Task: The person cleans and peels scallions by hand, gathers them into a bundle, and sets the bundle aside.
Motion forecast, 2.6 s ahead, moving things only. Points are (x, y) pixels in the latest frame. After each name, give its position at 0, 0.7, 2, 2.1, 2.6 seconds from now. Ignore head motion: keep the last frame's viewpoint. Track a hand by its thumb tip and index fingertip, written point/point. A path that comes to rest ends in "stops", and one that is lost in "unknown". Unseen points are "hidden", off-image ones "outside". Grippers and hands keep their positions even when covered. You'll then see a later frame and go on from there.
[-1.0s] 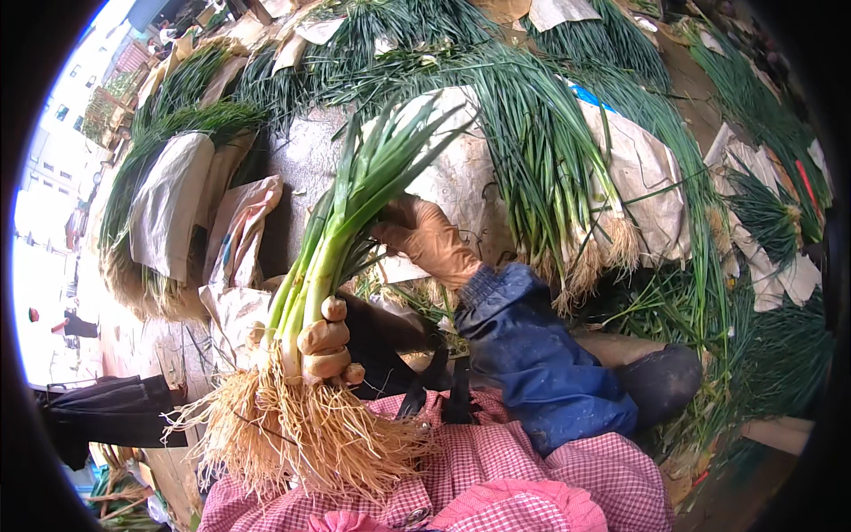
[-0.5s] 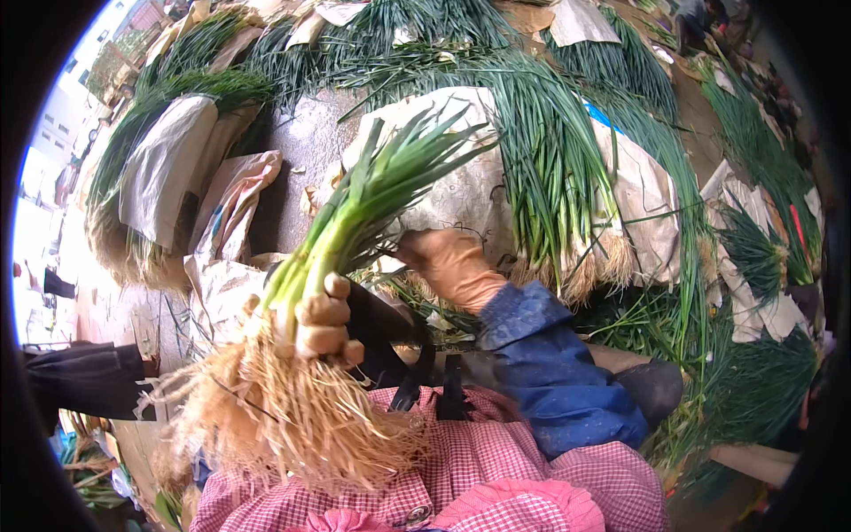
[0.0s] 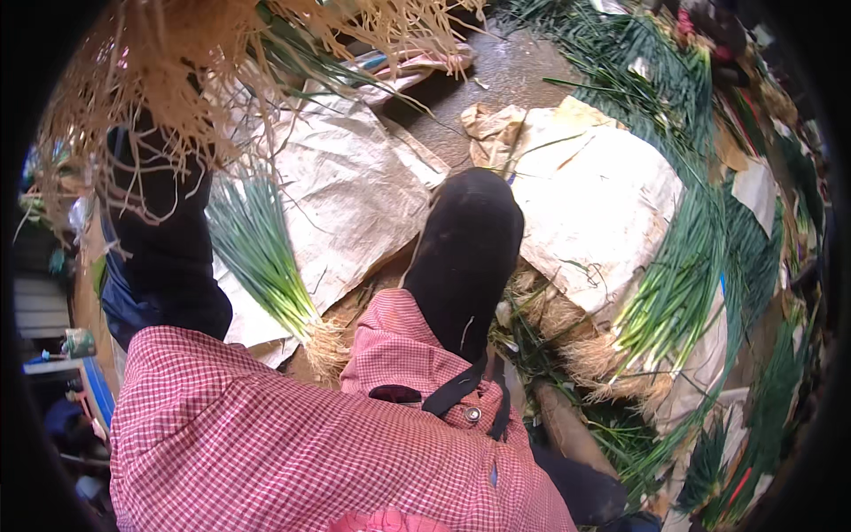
thick bundle of scallions with roots: (213, 60) (281, 257) hidden hidden hidden
small bunch of scallions: hidden hidden (661, 336) (665, 343) (674, 312)
left hand: (438, 138)/(509, 138) (318, 301)/(325, 299) (603, 357)/(606, 354) (606, 357)/(609, 355) (597, 357)/(592, 365)
right hand: (660, 464)/(658, 465) (671, 425)/(667, 429) (618, 411)/(608, 402) (628, 420)/(619, 410) (635, 329)/(632, 325)

